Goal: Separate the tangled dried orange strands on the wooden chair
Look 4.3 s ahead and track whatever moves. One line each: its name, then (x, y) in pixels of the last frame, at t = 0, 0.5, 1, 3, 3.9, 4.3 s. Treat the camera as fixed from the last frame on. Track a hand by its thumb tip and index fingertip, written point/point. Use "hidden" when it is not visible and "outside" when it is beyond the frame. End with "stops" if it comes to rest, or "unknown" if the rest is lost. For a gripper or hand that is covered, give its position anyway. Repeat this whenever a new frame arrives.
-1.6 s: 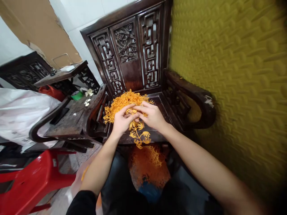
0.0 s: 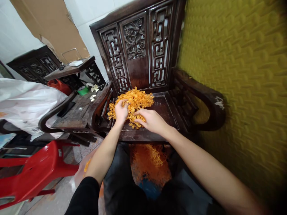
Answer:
long orange branched sprig: (132, 115) (131, 113) (128, 111) (135, 117) (139, 116) (137, 115)
handful of small orange florets: hidden hidden (154, 110) (154, 108) (158, 109) (165, 106)
left hand: (128, 103)/(128, 100) (124, 102)/(128, 95) (119, 98)/(119, 97) (137, 105)/(134, 101) (142, 111)/(137, 100) (137, 107)/(131, 98)
right hand: (135, 120)/(134, 115) (137, 117)/(137, 118) (143, 109)/(141, 107) (145, 106)/(140, 103) (154, 98)/(151, 101) (162, 98)/(159, 91)

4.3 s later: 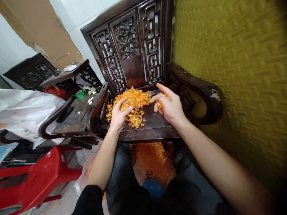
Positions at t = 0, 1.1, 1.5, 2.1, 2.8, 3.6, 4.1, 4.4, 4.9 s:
long orange branched sprig: (134, 115) (135, 116) (136, 119) (130, 124) (131, 122) (137, 125) (129, 119) (133, 119) (139, 123)
handful of small orange florets: (160, 104) (145, 109) (147, 116) (162, 106) (165, 96) (145, 114) (162, 105) (150, 110) (147, 107)
left hand: (133, 107)/(127, 99) (129, 104)/(123, 99) (136, 114)/(137, 109) (127, 106)/(126, 109) (127, 109)/(120, 109) (139, 111)/(135, 109) (123, 104)/(121, 104) (131, 108)/(124, 98) (143, 117)/(140, 116)
right hand: (157, 96)/(154, 90) (135, 108)/(139, 113) (140, 119)/(146, 122) (156, 103)/(154, 105) (156, 94)/(153, 99) (136, 113)/(138, 113) (154, 98)/(154, 99) (139, 110)/(136, 105) (137, 108)/(139, 108)

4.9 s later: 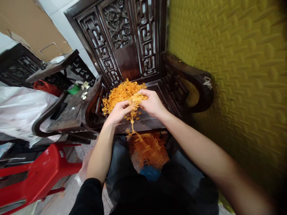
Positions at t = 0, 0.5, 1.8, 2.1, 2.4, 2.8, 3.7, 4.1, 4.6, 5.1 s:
long orange branched sprig: (134, 113) (138, 120) (120, 119) (122, 118) (126, 116) (128, 118) (125, 122) (126, 121) (123, 119) (124, 115)
handful of small orange florets: (141, 97) (161, 86) (175, 82) (160, 90) (151, 101) (142, 104) (158, 90) (150, 93) (162, 80) (143, 101)
left hand: (137, 107)/(134, 107) (138, 106)/(135, 108) (118, 93)/(118, 98) unknown
right hand: (131, 98)/(133, 99) (155, 78)/(159, 83) (162, 81)/(164, 84) (149, 89)/(147, 88) (141, 101)/(134, 95) (132, 109)/(131, 103) (153, 80)/(155, 84) (143, 90)/(144, 92) (150, 81)/(150, 85) (132, 103)/(138, 106)

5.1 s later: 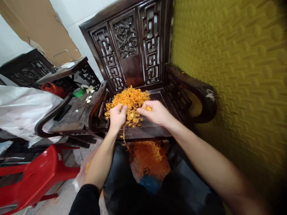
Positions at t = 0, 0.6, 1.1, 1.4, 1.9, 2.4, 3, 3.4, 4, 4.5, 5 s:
long orange branched sprig: (128, 121) (124, 122) (132, 122) (126, 130) (127, 136) (156, 154) hidden hidden hidden hidden hidden
handful of small orange florets: (148, 109) (141, 117) (143, 114) (152, 107) (161, 105) (169, 104) (143, 115) (122, 137) (98, 162) (86, 175) hidden
left hand: (126, 106)/(122, 113) (117, 99)/(116, 105) (130, 101)/(129, 105) (133, 104)/(132, 108) (129, 106)/(125, 112) (155, 154)/(155, 148) (152, 140)/(143, 121) (134, 119)/(130, 114) (94, 144)/(91, 155) (99, 168)/(91, 165) (105, 177)/(102, 172)
right hand: (138, 110)/(143, 113) (132, 119)/(136, 125) (136, 110)/(133, 113) (144, 104)/(139, 103) (148, 107)/(148, 109) (164, 97)/(165, 99) (140, 108)/(139, 109) (132, 101)/(116, 112) (131, 105)/(120, 110) (125, 108)/(118, 119) (126, 109)/(119, 119)

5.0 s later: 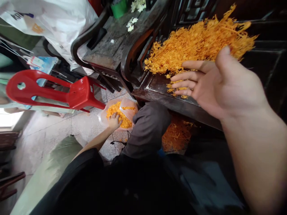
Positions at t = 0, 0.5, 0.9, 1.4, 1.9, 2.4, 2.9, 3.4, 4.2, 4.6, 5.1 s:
short orange branched sprig: hidden hidden hidden (184, 84) (210, 74) (207, 80) (200, 86) (191, 91) (184, 84) (180, 84) (184, 84)
left hand: (122, 120)/(120, 116) (126, 117)/(121, 112) (163, 94)/(158, 89) (188, 83)/(186, 79) (202, 69)/(213, 64) (184, 73)/(183, 69) (182, 89)/(184, 80) (231, 67)/(218, 75) (197, 75)/(186, 81) (193, 75)/(181, 81) (199, 69)/(184, 80)
right hand: (225, 40)/(184, 67) (179, 80)/(178, 76) (185, 97)/(187, 95) (220, 89)/(225, 79) (241, 71)/(235, 66) (242, 98)/(242, 98) outside/(270, 80) (242, 40)/(243, 59) (254, 54)/(252, 69) (237, 63)/(231, 79) (265, 48)/(251, 61)

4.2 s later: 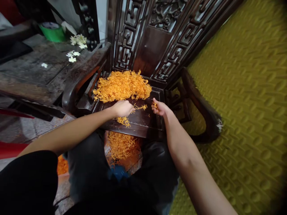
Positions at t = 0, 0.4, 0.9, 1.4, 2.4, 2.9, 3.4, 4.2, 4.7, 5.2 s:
short orange branched sprig: (129, 115) (126, 114) (128, 116) (134, 115) (135, 110) (131, 113) (136, 115) (140, 116) (136, 117) (133, 114)
left hand: (134, 109)/(129, 111) (132, 109)/(126, 111) (134, 106)/(128, 112) (140, 102)/(133, 110) (142, 94)/(136, 102) (137, 94)/(132, 101) (146, 110)/(137, 104) (145, 115)/(145, 109) (140, 115)/(137, 107) (140, 110)/(134, 101)
right hand: (153, 97)/(154, 104) (149, 100)/(149, 108) (155, 96)/(153, 101) (138, 103)/(136, 108) (146, 98)/(145, 102) (158, 98)/(157, 101) (149, 100)/(149, 104) (148, 103)/(147, 103) (150, 107)/(150, 109) (149, 106)/(151, 108)

